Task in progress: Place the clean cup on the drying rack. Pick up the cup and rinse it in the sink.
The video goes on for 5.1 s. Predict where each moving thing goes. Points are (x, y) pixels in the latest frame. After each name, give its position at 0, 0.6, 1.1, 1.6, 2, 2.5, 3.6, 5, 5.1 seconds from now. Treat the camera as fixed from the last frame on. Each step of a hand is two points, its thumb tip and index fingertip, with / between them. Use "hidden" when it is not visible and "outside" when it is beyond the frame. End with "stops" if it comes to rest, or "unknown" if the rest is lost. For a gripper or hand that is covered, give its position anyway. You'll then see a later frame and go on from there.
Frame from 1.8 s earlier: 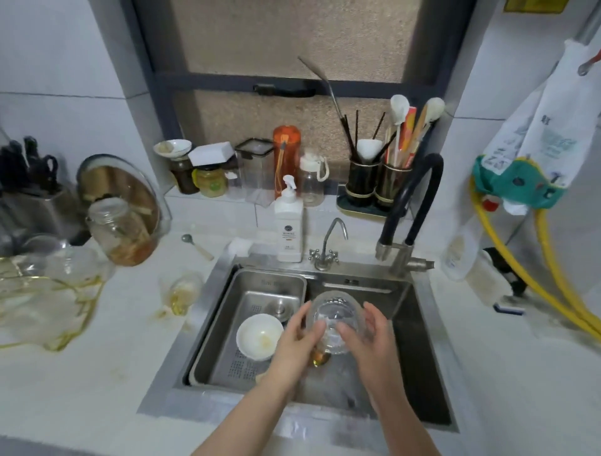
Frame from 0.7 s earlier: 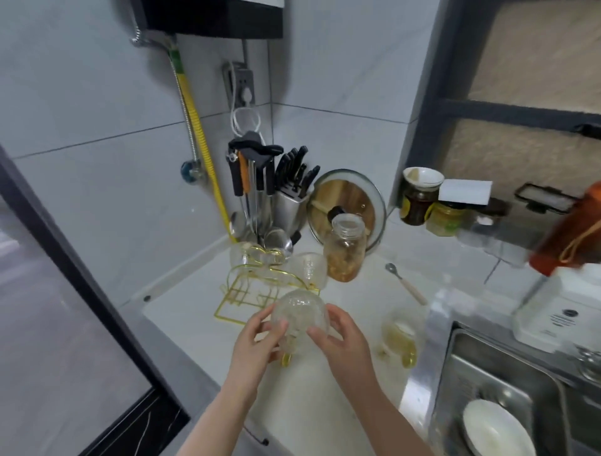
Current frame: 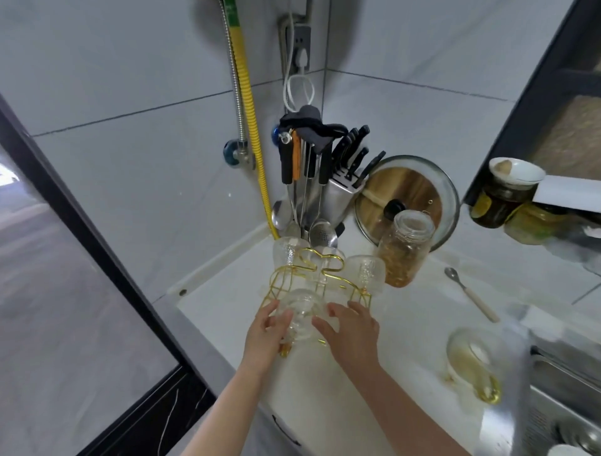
textured glass cup with gold handle: (472, 359) (472, 359) (472, 359) (472, 359) (472, 359) (515, 377) outside outside outside
left hand: (292, 309)/(282, 299) (298, 306)/(286, 299) (342, 302)/(343, 289) (456, 380)/(456, 376) (506, 387)/(505, 397) (523, 398)/(537, 419) outside outside outside
right hand: (316, 312)/(327, 303) (318, 310)/(325, 304) (361, 314)/(362, 300) (492, 390)/(488, 377) (560, 419)/(552, 402) outside/(598, 423) outside outside outside

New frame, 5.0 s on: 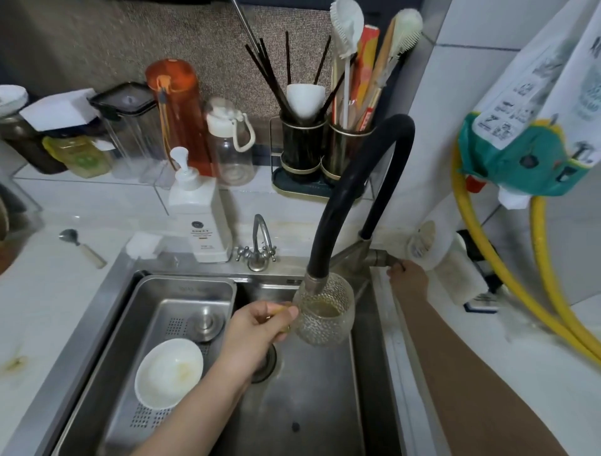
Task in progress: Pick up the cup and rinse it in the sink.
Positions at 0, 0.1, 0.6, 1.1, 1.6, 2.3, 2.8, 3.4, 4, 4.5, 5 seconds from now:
textured glass cup with gold handle: (323, 309) (323, 309) (314, 311) (306, 322) (307, 323) (303, 338) (297, 329) (328, 336) (295, 321) (301, 324) (316, 337)
left hand: (294, 310)/(293, 314) (295, 308)/(294, 312) (284, 308)/(280, 314) (275, 320)/(269, 326) (280, 335)/(282, 304) (279, 334)/(277, 323) (284, 318)/(265, 298) (331, 328)/(312, 293) (283, 341)/(271, 302) (278, 336)/(280, 300) (291, 347)/(295, 312)
right hand: (401, 266)/(391, 272) (400, 268)/(391, 272) (349, 318)/(352, 296) (285, 350)/(297, 309) (271, 354)/(304, 315) (277, 348)/(311, 322) (298, 314)/(313, 307) (335, 332)/(334, 329) (285, 339)/(296, 312) (277, 355)/(299, 314) (292, 368)/(313, 327)

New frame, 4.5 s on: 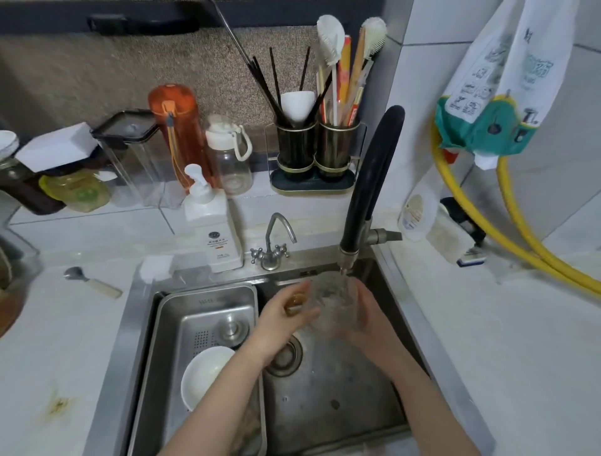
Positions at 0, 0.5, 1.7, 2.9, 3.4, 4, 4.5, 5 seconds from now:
textured glass cup with gold handle: (332, 302) (348, 310) (317, 300) (325, 293) (326, 292) (323, 296) (325, 299) (328, 296)
left hand: (319, 313)/(312, 283) (333, 320)/(327, 290) (318, 274)/(287, 260) (328, 268)/(309, 260) (338, 285)/(310, 260) (314, 276)/(312, 273) (313, 271)/(318, 275) (345, 296)/(313, 261)
right hand: (324, 328)/(336, 288) (340, 335)/(351, 297) (323, 300)/(330, 285) (333, 280)/(321, 278) (335, 275)/(324, 282) (329, 285)/(321, 293) (332, 286)/(324, 294) (347, 274)/(334, 288)

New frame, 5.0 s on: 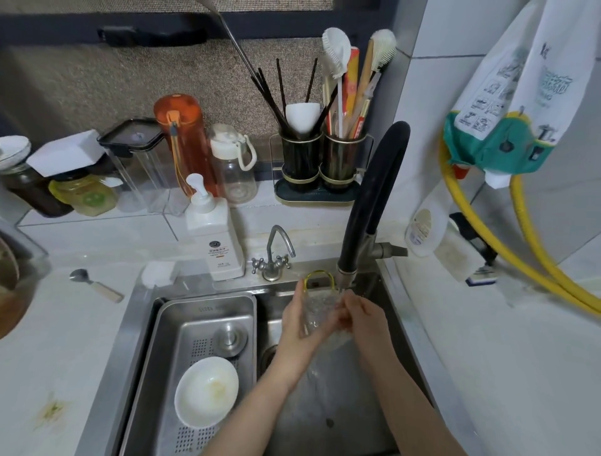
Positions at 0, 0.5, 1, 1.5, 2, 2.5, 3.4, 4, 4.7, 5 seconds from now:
textured glass cup with gold handle: (325, 315) (324, 314) (333, 310) (337, 330) (336, 321) (339, 313) (347, 308) (330, 363) (325, 374) (327, 377)
left hand: (342, 316)/(310, 278) (298, 294)/(328, 304) (345, 318)/(329, 285) (310, 296)/(305, 283) (308, 288)/(308, 297) (311, 306)/(304, 318) (312, 307)/(310, 314) (327, 373)/(311, 333) (298, 354)/(311, 364) (294, 361)/(306, 348)
right hand: (346, 292)/(332, 305) (321, 316)/(325, 304) (317, 322)/(325, 298) (319, 354)/(334, 305) (338, 339)/(343, 285) (356, 303)/(351, 287) (380, 294)/(381, 262) (325, 365)/(335, 337) (313, 373)/(343, 346) (318, 379)/(343, 350)

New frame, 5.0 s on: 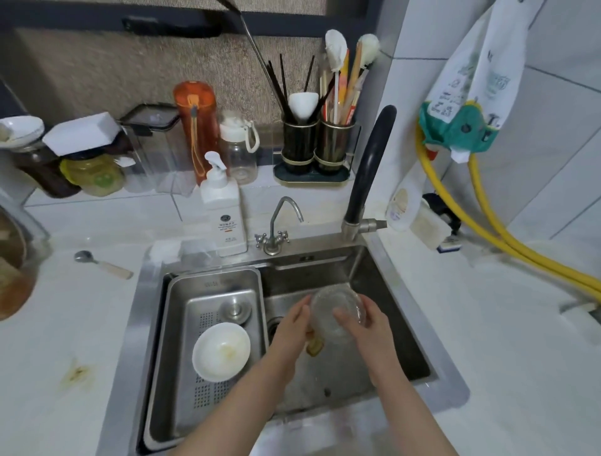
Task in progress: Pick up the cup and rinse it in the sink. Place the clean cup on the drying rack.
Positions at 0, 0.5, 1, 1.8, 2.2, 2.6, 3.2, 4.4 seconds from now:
textured glass cup with gold handle: (336, 314) (334, 316) (217, 355) outside outside outside outside outside
left hand: (308, 304)/(316, 297) (324, 313)/(321, 310) (202, 364)/(193, 350) outside outside outside outside outside
right hand: (332, 311)/(347, 293) (342, 312)/(350, 301) (229, 359)/(236, 324) outside outside outside outside outside

